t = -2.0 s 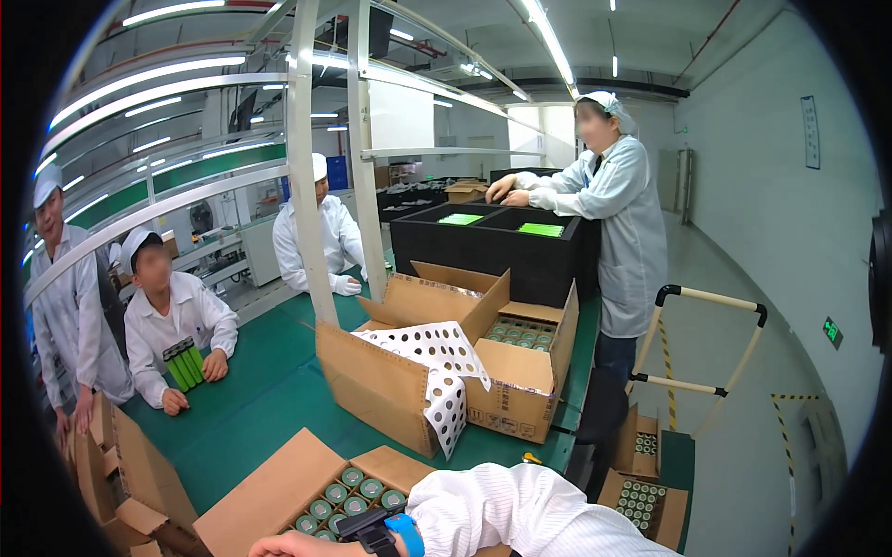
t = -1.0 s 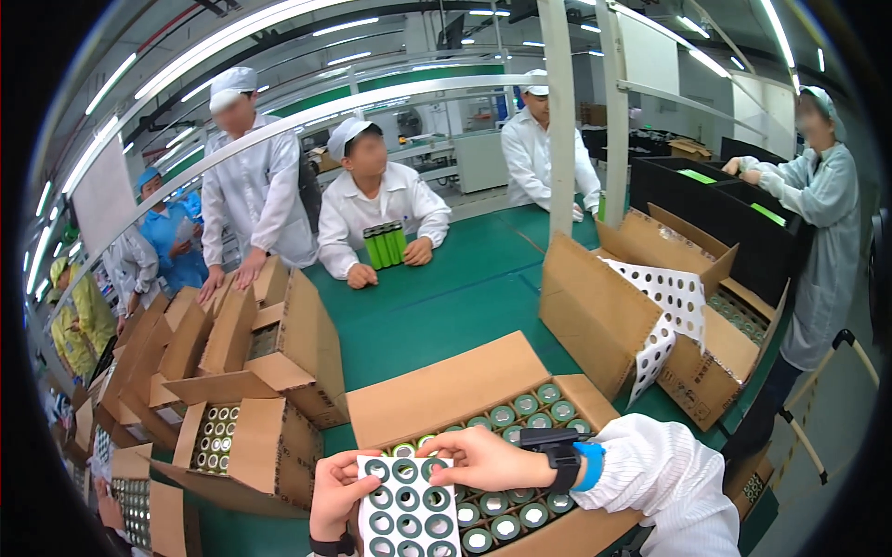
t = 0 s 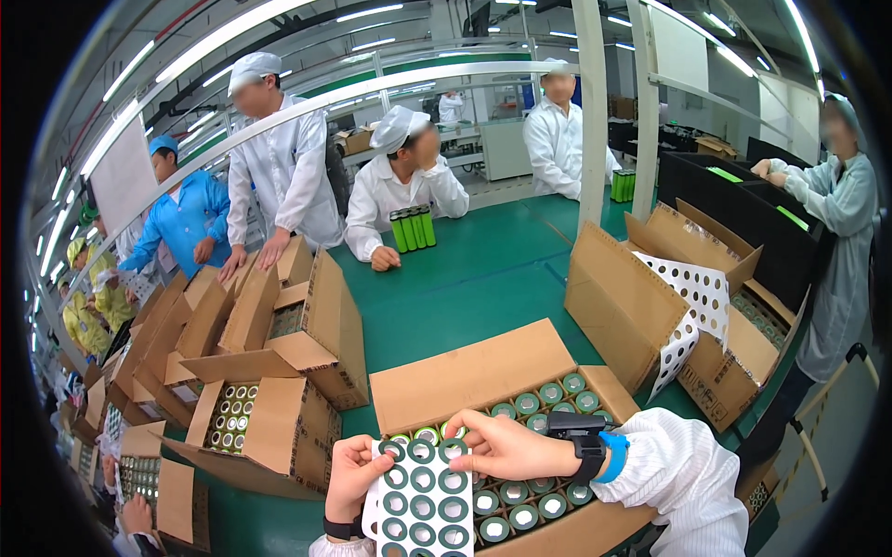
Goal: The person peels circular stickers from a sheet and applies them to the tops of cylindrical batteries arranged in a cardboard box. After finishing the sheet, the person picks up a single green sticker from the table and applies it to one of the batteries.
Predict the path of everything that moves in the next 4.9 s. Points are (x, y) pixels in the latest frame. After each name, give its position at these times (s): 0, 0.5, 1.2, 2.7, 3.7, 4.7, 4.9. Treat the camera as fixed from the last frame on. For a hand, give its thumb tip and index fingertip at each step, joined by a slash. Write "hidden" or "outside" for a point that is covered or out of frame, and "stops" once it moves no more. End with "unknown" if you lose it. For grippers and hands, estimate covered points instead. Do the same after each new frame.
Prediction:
white sheet of green ring stickers: (424, 504) (416, 507) (395, 499) (396, 495) stops
left hand: (393, 458)/(388, 458) (388, 458)/(385, 456) (356, 440)/(366, 443) stops
right hand: (454, 462)/(452, 444) (462, 445)/(465, 442) (461, 437)/(466, 438) (464, 439)/(472, 442) stops

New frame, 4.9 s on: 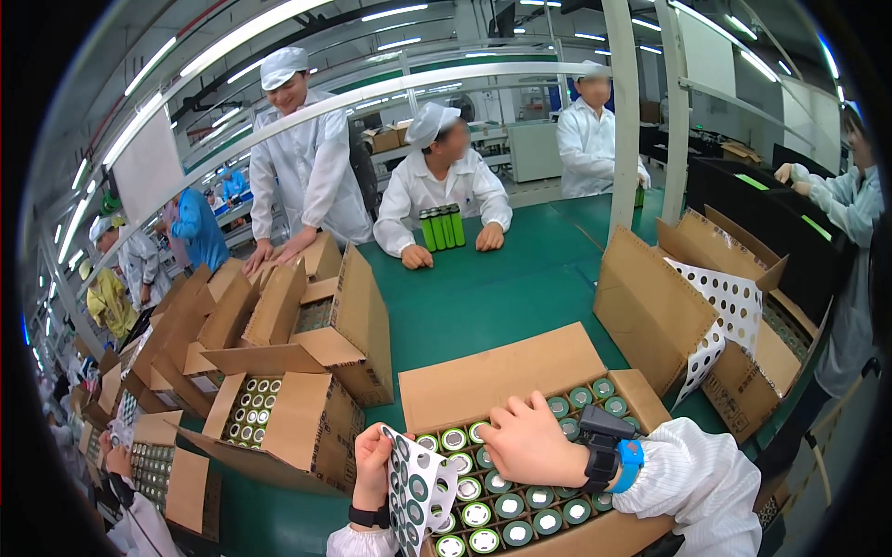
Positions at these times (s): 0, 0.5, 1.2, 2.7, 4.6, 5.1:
left hand: (385, 435)/(395, 442) (388, 432)/(398, 439) (392, 433)/(402, 439) (403, 430)/(411, 436) stops
right hand: (497, 445)/(496, 439) (494, 449)/(507, 447) (496, 459)/(511, 455) (488, 477)/(491, 468) stops

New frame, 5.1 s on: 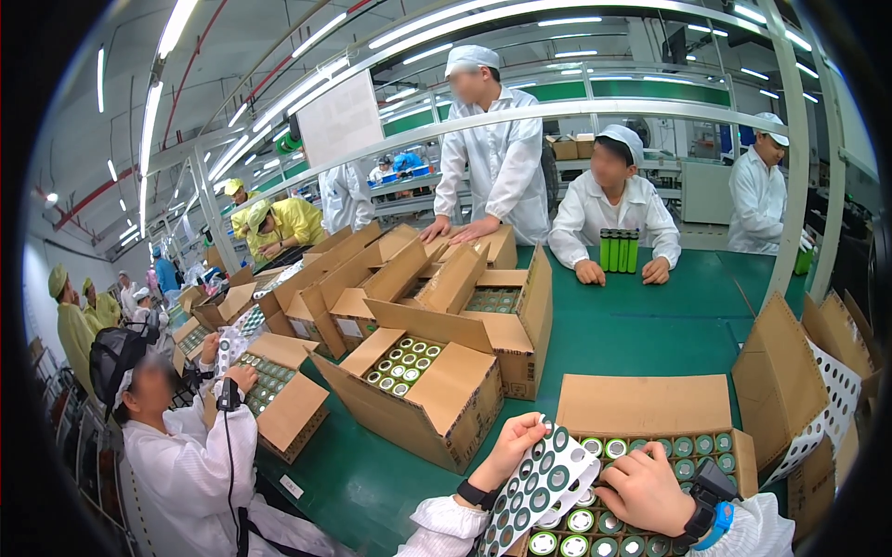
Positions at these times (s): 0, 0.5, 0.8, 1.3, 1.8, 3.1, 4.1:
white sheet of green ring stickers: (541, 490) (543, 494) (549, 503) (549, 503) (551, 506) (562, 492) hidden
green ring sticker: (576, 454) (578, 448) (598, 467) (598, 468) (598, 472) hidden (630, 411)
left hand: (545, 426)/(549, 433) (557, 432)/(557, 442) (578, 448)/(563, 459) (578, 449)/(566, 458) (579, 452)/(568, 457) (557, 448)/(546, 458) (559, 437)/(551, 448)
right hand: (600, 495)/(608, 484) (609, 484)/(612, 475) (605, 482)/(607, 457) (606, 484)/(605, 466) (609, 487)/(605, 476) (602, 478)/(603, 466) (642, 406)/(644, 399)

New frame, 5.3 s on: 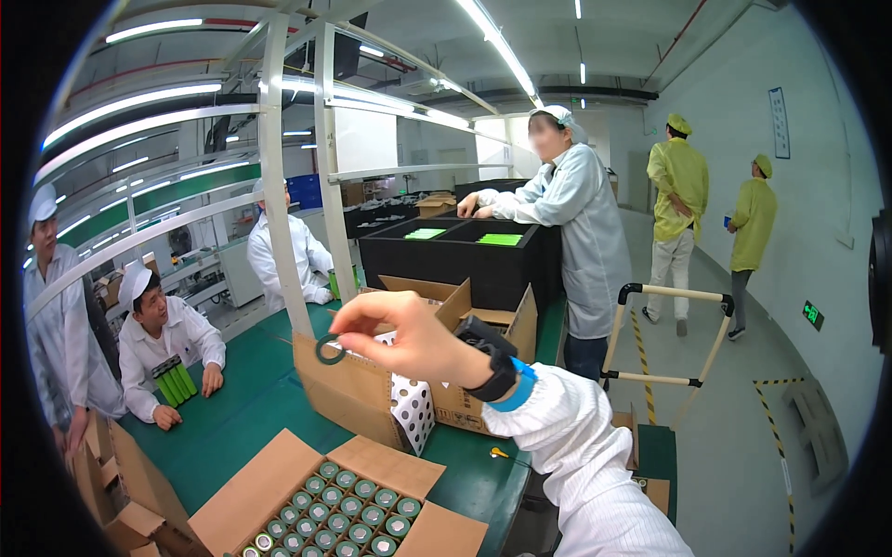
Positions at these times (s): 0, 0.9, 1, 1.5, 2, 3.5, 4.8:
green ring sticker: (330, 350) (237, 513) (239, 519) (251, 533) (266, 543) stops
right hand: (345, 340)/(339, 332) (236, 505)/(241, 505) (240, 511)/(245, 511) (253, 523)/(260, 522) (265, 536)/(275, 533) unknown

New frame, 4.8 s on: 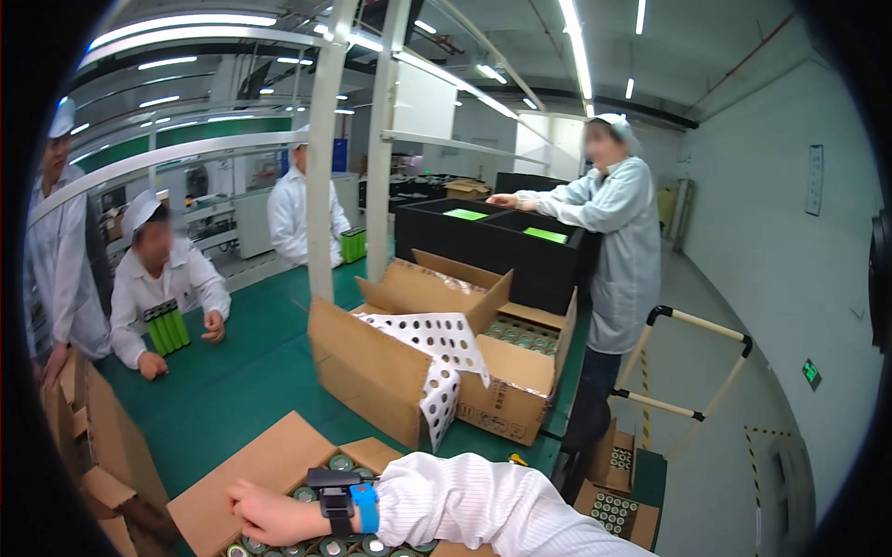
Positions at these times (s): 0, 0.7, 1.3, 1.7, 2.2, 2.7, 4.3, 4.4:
left hand: outside (182, 553)/outside (181, 546)/(193, 548) (186, 548)/(195, 547) (189, 552)/(196, 547) outside stops

